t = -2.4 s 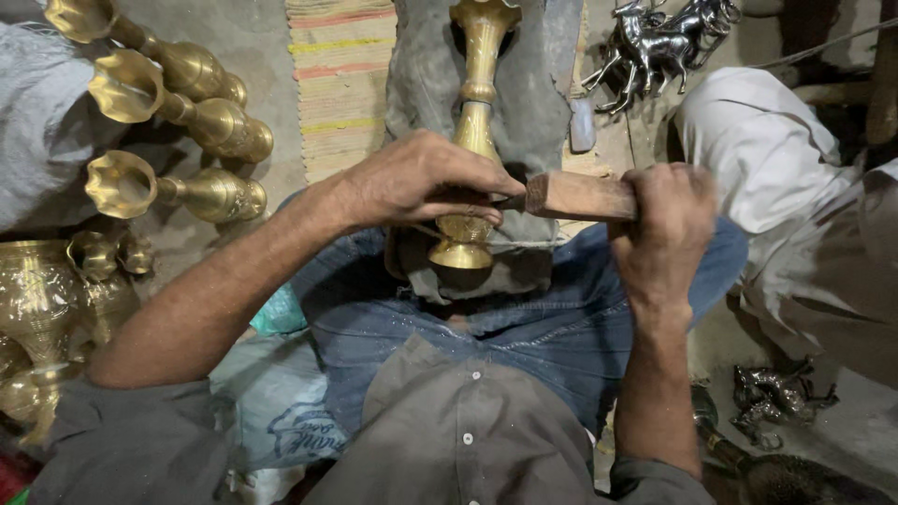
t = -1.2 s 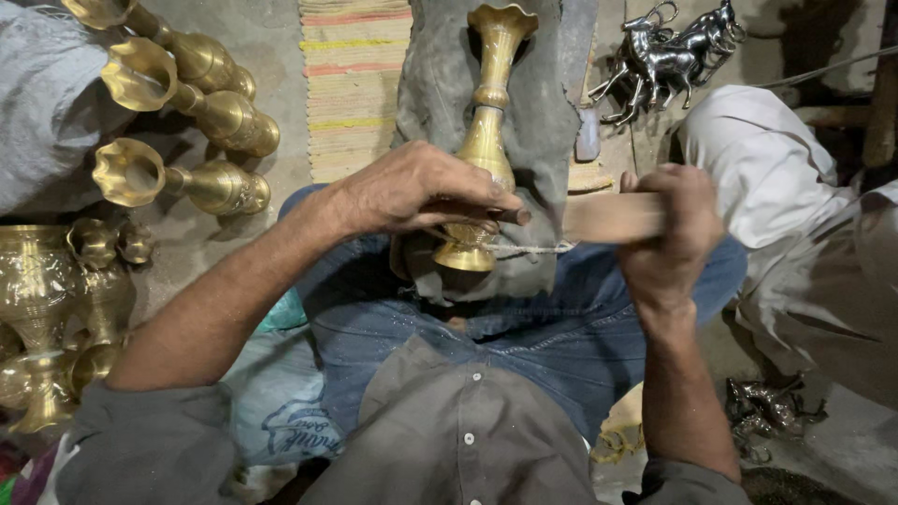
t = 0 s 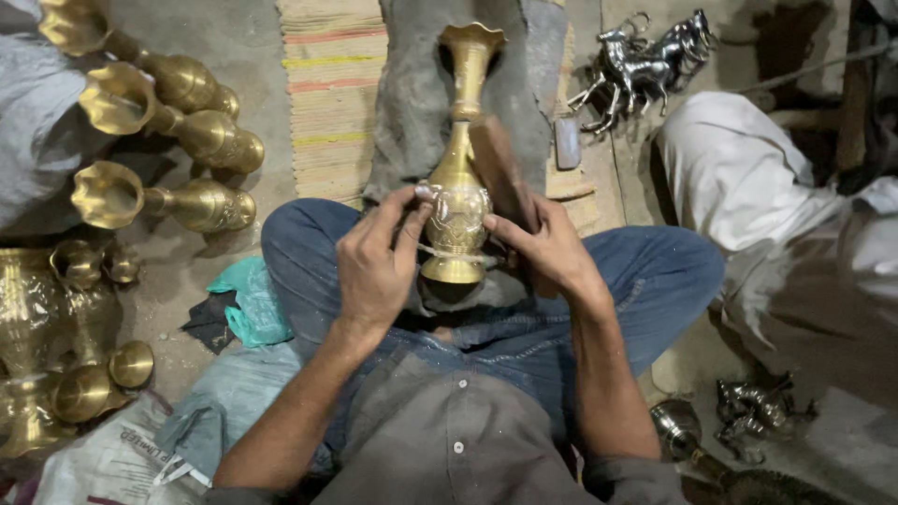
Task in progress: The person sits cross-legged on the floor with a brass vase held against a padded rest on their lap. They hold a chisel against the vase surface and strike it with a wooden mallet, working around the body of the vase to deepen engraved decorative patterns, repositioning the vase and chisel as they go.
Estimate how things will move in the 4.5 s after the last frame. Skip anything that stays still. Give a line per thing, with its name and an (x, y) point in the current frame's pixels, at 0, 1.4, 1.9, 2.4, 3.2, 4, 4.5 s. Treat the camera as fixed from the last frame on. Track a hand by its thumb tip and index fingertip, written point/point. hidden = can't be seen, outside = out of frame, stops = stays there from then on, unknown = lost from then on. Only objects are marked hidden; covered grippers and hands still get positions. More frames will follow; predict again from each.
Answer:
wooden stick mallet: (511, 194) (615, 183) (654, 165) (592, 207) (630, 200) (586, 223) (537, 189)
small metal chisel: (421, 201) (498, 198) (500, 207) (489, 210) (481, 222) (458, 233) (366, 190)
left hand: (422, 207)/(416, 187) (503, 222)/(508, 181) (502, 230)/(509, 194) (491, 238)/(503, 202) (477, 244)/(497, 209) (464, 252)/(488, 221) (400, 187)/(401, 174)
right hand: (486, 219)/(491, 201) (632, 212)/(651, 160) (602, 196)/(633, 165) (602, 227)/(610, 206) (596, 203)/(626, 211) (586, 225)/(584, 201) (507, 226)/(529, 201)

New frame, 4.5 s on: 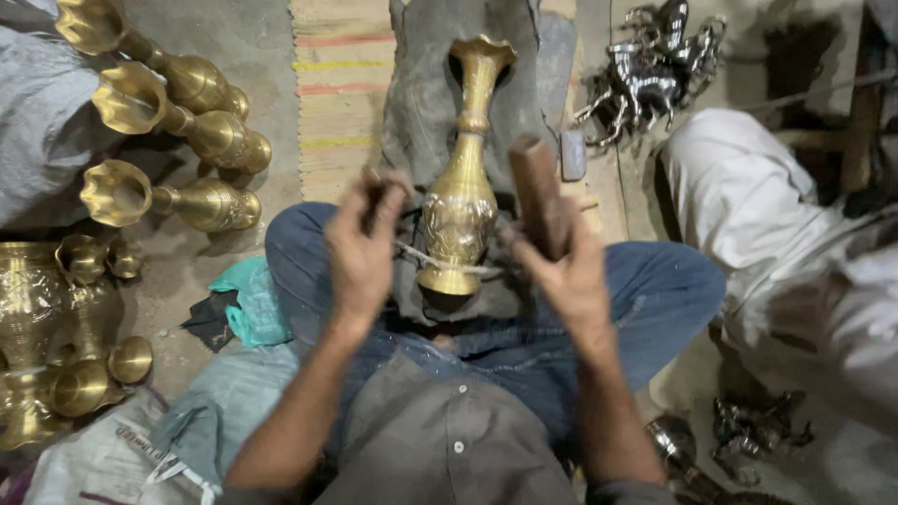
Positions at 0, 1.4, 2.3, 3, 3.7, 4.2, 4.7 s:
wooden stick mallet: (542, 203) (579, 144) (614, 128) (607, 113) (559, 124) (565, 129) (578, 118)
small metal chisel: (373, 199) (500, 144) (505, 153) (492, 149) (478, 143) (482, 138) (475, 149)
left hand: (407, 197)/(408, 184) (505, 170)/(500, 139) (507, 178)/(507, 150) (496, 171)/(496, 146) (484, 171)/(478, 135) (485, 171)/(483, 130) (478, 179)/(472, 143)
right hand: (511, 239)/(533, 215) (571, 186)/(602, 135) (579, 164)/(593, 149) (574, 146)/(583, 139) (558, 159)/(555, 125) (569, 159)/(574, 128) (582, 133)/(591, 112)

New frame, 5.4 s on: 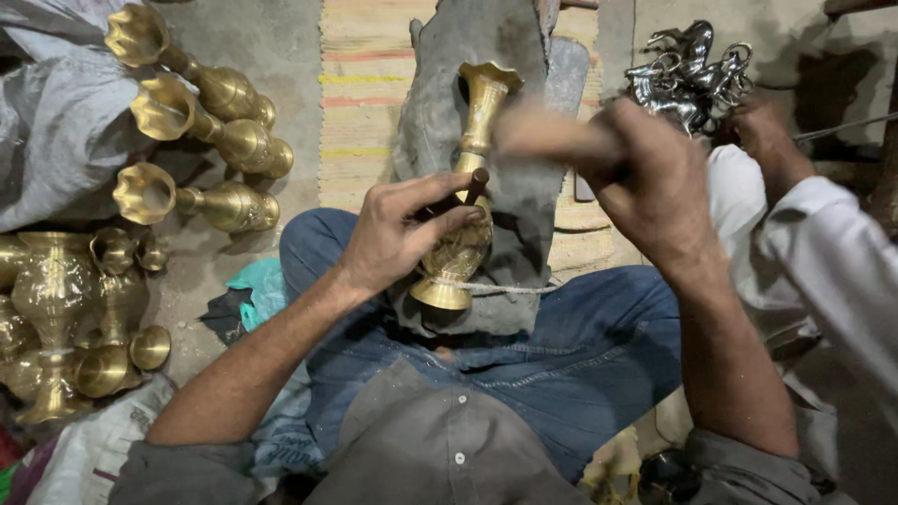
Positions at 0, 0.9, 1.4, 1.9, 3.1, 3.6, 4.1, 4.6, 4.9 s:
wooden stick mallet: (589, 144) (589, 157) (620, 141) (591, 177) (607, 160) (554, 121) (574, 140) (570, 144) (528, 146)
small metal chisel: (473, 192) (474, 196) (474, 198) (463, 210) (475, 202) (441, 201) (430, 219) (426, 226) (422, 223)
left hand: (464, 217)/(470, 180) (465, 223)/(473, 185) (466, 223)/(477, 187) (460, 230)/(468, 195) (466, 226)/(473, 193) (453, 229)/(444, 197) (447, 227)/(438, 199) (447, 235)/(432, 205) (446, 236)/(435, 208)
right hand: (583, 157)/(601, 130) (592, 171)/(609, 146) (579, 174)/(610, 167) (583, 187)/(597, 155) (589, 206)/(602, 162) (561, 161)/(577, 116) (562, 132)/(557, 121) (548, 143)/(548, 127) (543, 156)/(546, 127)

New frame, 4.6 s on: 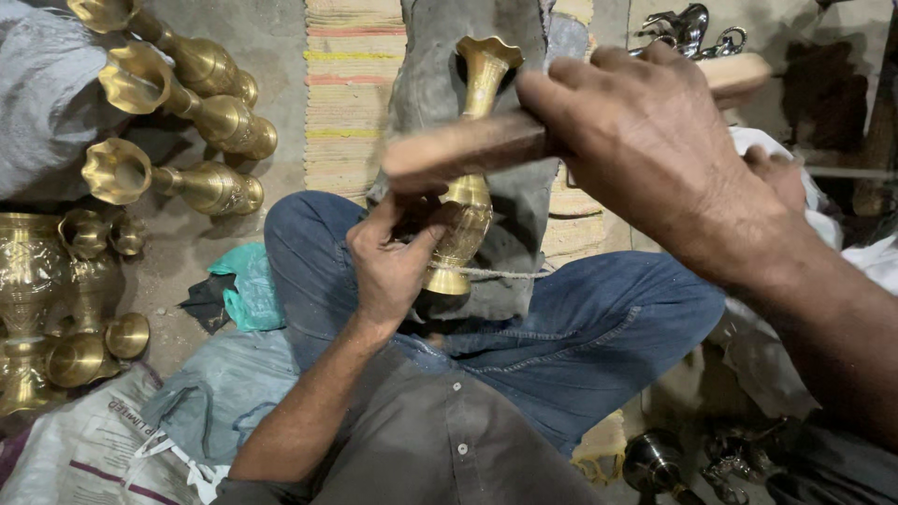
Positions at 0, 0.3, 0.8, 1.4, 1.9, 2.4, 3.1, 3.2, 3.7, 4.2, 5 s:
wooden stick mallet: (575, 121) (531, 123) (593, 144) (597, 160) (620, 178) (577, 210) (606, 205) (643, 196) (595, 180) (598, 173) (584, 197)
small metal chisel: (421, 208) (418, 205) (415, 236) (417, 241) hidden hidden (429, 257) (441, 243) (475, 229) (495, 215) (464, 248)
left hand: (444, 218)/(428, 186) (442, 219)/(431, 189) (441, 225)/(425, 204) (445, 227)/(427, 211) (444, 235)/(427, 220) (446, 240)/(428, 230) (458, 241)/(445, 221) (467, 226)/(449, 205) (504, 229)/(499, 189) (500, 234)/(498, 196) (497, 242)/(487, 218)
right hand: (552, 120)/(553, 102) (546, 134)/(550, 103) (569, 142)/(552, 121) (566, 168)/(554, 127) (579, 179)/(572, 149) (569, 197)/(576, 170) (621, 185)/(619, 173) (628, 186)/(628, 169) (606, 184)/(610, 165) (592, 172)/(608, 159) (594, 195)/(603, 182)

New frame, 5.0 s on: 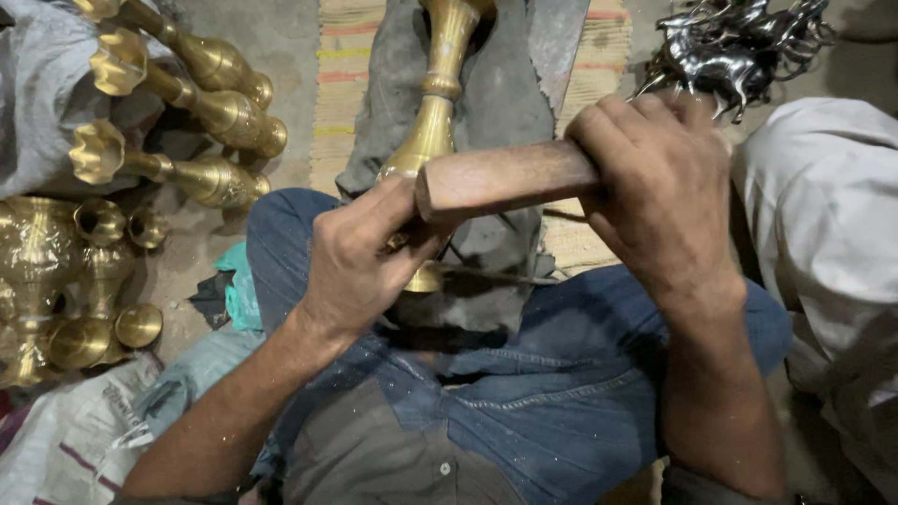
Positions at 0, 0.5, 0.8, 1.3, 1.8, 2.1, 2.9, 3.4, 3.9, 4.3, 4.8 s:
wooden stick mallet: (568, 170) (576, 168) (627, 109) (553, 178) (601, 172) (560, 194) (646, 159) (571, 164) (495, 175) (496, 173) (538, 16)
small metal chisel: (410, 231) (415, 238) (445, 218) (451, 224) (457, 229) (452, 230) (467, 223) (400, 205) (334, 77) (343, 91) (345, 101)
left hand: (454, 226)/(436, 194) (452, 235)/(439, 200) (452, 238)/(441, 202) (445, 248)/(431, 218) (456, 247)/(457, 214) (459, 246)/(462, 211) (461, 245)/(463, 207) (435, 217)/(415, 190) (340, 76)/(358, 53) (348, 90)/(358, 67) (366, 110)/(367, 74)
right hand: (585, 169)/(588, 146) (589, 141)/(589, 133) (549, 152)/(575, 143) (561, 178)/(566, 145) (551, 151)/(588, 144) (551, 174)/(578, 147) (566, 147)/(595, 144) (557, 196)/(584, 147) (457, 212)/(507, 164) (451, 220)/(510, 170) (528, 78)/(569, 15)

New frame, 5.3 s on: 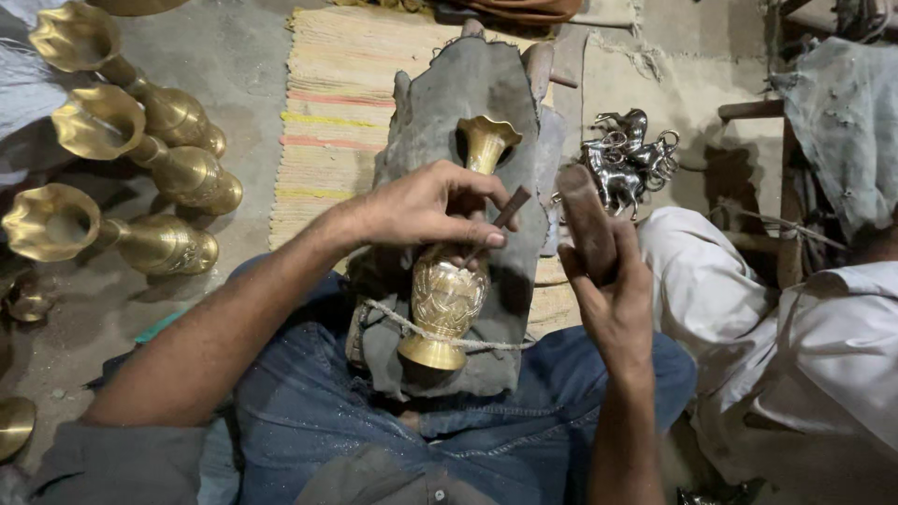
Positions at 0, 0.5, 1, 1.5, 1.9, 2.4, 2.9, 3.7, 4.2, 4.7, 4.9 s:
wooden stick mallet: (591, 231) (639, 247) (629, 274) (662, 254) (646, 265) (656, 223) (609, 190) (501, 102) (534, 107) (524, 115) (535, 115)
small metal chisel: (498, 223) (510, 238) (515, 260) (510, 254) (506, 251) (495, 241) (446, 193) (410, 232) (417, 242) stops
left hand: (496, 247)/(510, 226) (498, 259)/(524, 247) (498, 283)/(529, 259) (495, 275)/(525, 255) (489, 272)/(515, 259) (482, 260)/(508, 244) (459, 205)/(472, 190) (431, 230)/(411, 231) (435, 233)/(418, 231) (442, 234)/(423, 241) (444, 237)/(428, 233)
right hand: (564, 250)/(590, 224) (592, 252)/(614, 242) (616, 275)/(624, 265) (605, 254)/(621, 252) (604, 253)/(624, 250) (590, 245)/(603, 244) (570, 222)/(590, 205) (472, 107)/(492, 94) (487, 105)/(489, 102) (484, 144)/(487, 117) (501, 129)/(504, 111)

